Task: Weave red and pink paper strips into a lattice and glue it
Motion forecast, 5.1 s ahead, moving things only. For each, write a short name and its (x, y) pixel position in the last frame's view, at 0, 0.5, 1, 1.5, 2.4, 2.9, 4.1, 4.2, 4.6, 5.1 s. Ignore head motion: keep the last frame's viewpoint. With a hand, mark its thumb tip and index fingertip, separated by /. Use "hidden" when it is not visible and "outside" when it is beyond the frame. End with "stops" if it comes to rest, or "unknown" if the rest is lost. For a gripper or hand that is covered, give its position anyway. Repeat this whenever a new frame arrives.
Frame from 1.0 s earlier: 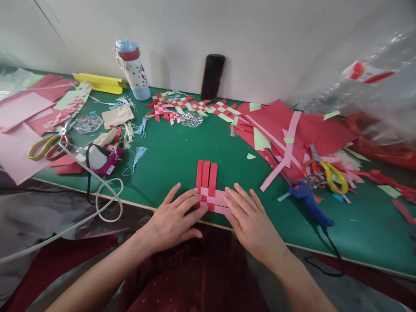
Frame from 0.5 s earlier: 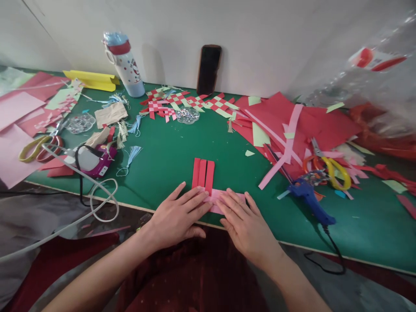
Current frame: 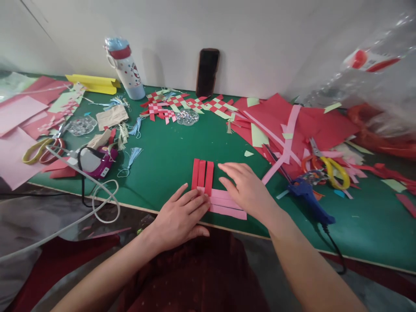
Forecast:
blue hot glue gun: (308, 195) (308, 195) (308, 195) (308, 195) (306, 193) (314, 195) (243, 200) (243, 201) (276, 193) (303, 189)
left hand: (210, 235)/(210, 204) (211, 233)/(211, 204) (210, 230)/(211, 205) (206, 209)/(206, 202) (203, 195)/(205, 198) (202, 195)/(204, 200) (200, 196)/(202, 201) (200, 196)/(202, 202) (199, 193)/(204, 193) (201, 198)/(203, 202)
right hand: (223, 177)/(217, 165) (212, 165)/(210, 166) (220, 169)/(218, 170) (228, 202)/(225, 209) (302, 198)/(309, 188) (290, 206)/(288, 185) (234, 204)/(244, 194) (235, 204)/(244, 195) (262, 196)/(269, 178) (295, 194)/(315, 172)

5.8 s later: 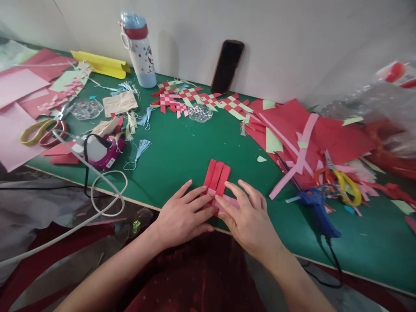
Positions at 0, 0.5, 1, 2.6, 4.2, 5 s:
red and pink woven paper lattice: (216, 191) (218, 194) (225, 200) (217, 203) (209, 202) (204, 197)
left hand: (213, 228)/(217, 210) (213, 227)/(216, 211) (224, 246)/(226, 203) (213, 247)/(217, 206) (204, 236)/(210, 206) (198, 231)/(203, 200)
right hand: (221, 210)/(215, 196) (230, 196)/(223, 186) (271, 216)/(261, 198) (269, 295)/(258, 280) (264, 276)/(250, 262) (208, 229)/(211, 202)

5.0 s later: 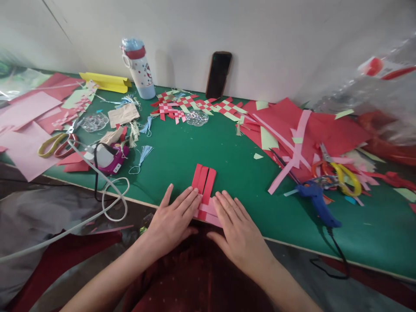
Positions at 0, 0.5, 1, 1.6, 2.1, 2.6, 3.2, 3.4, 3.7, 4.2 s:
red and pink woven paper lattice: (205, 195) (205, 188) (205, 193) (204, 226) (222, 210) (219, 203) (216, 188) (223, 181) (234, 177) (237, 175)
blue hot glue gun: (316, 198) (316, 198) (316, 198) (316, 198) (316, 198) (316, 198) (316, 198) (319, 198) (324, 198) (390, 220)
left hand: (200, 228)/(204, 198) (192, 223)/(205, 199) (181, 232)/(183, 234) (203, 235)/(208, 237) (220, 225)/(219, 219) (219, 210)/(215, 202) (217, 183)/(215, 186) (222, 175)/(221, 177) (234, 175)/(232, 176) (238, 171)/(236, 171)
right hand: (210, 225)/(211, 199) (201, 228)/(204, 196) (207, 228)/(197, 208) (234, 242)/(225, 222) (233, 222)/(232, 222) (243, 219)/(236, 215) (307, 204)/(306, 195) (324, 207)/(333, 197) (325, 207)/(335, 192) (384, 226)/(396, 215)

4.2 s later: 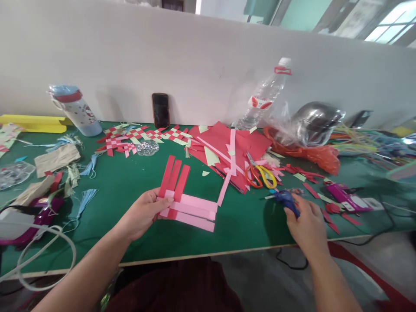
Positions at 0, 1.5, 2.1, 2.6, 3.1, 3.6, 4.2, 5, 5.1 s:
red and pink woven paper lattice: (178, 199) (170, 187) (163, 178) (163, 175) (164, 180) stops
blue hot glue gun: (286, 201) (254, 190) stops
scissors with one red and one yellow handle: (258, 173) hidden (196, 185) (195, 192) stops
left hand: (175, 196)/(179, 194) (167, 180)/(171, 186) (159, 171)/(160, 177) (159, 171)/(160, 176) (161, 173)/(161, 179) stops

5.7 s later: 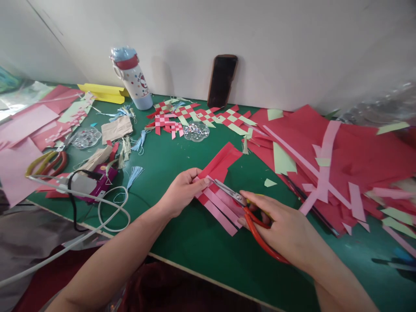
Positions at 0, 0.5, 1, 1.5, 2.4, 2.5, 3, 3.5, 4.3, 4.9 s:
red and pink woven paper lattice: (216, 188) (216, 188) (215, 188) (214, 187) (214, 188) (214, 188) (215, 189) (214, 189) (229, 220) (226, 221)
scissors with one red and one yellow handle: (250, 209) (249, 209) (249, 210) (249, 211) (249, 211) (249, 211) (249, 211) (254, 212) (294, 197) (294, 195)
left hand: (213, 178)/(208, 182) (213, 178)/(208, 181) (213, 176)/(208, 181) (212, 177)/(209, 182) (212, 177)/(208, 183) (212, 178)/(208, 184) (213, 179)/(209, 184) (212, 176)/(207, 182) (231, 210)/(221, 212) (230, 205)/(218, 212)
right hand: (247, 212)/(240, 193) (246, 213)/(238, 194) (243, 214)/(237, 195) (241, 217)/(236, 196) (238, 218)/(236, 196) (239, 219)/(236, 197) (242, 221)/(237, 197) (245, 220)/(244, 195) (270, 194)/(274, 178) (263, 197)/(274, 181)

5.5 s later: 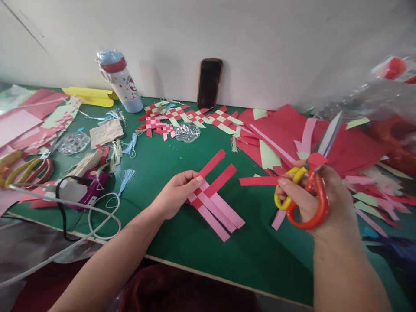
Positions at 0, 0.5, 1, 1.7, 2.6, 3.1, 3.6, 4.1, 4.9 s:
red and pink woven paper lattice: (209, 195) (204, 177) (197, 167) (195, 165) stops
scissors with one red and one yellow handle: (309, 178) (296, 177) (298, 183) (244, 207) (237, 206) stops
left hand: (206, 176)/(202, 185) (200, 173)/(197, 169) (197, 172)/(191, 164) (196, 169)/(187, 165) (200, 171)/(192, 167) stops
right hand: (275, 179)/(293, 167) (271, 179)/(286, 165) (276, 188)/(286, 172) (230, 215)/(234, 198) (224, 212)/(228, 195) (224, 212)/(227, 194) (223, 211)/(227, 192) (221, 211)/(225, 193) (223, 212)/(226, 196)

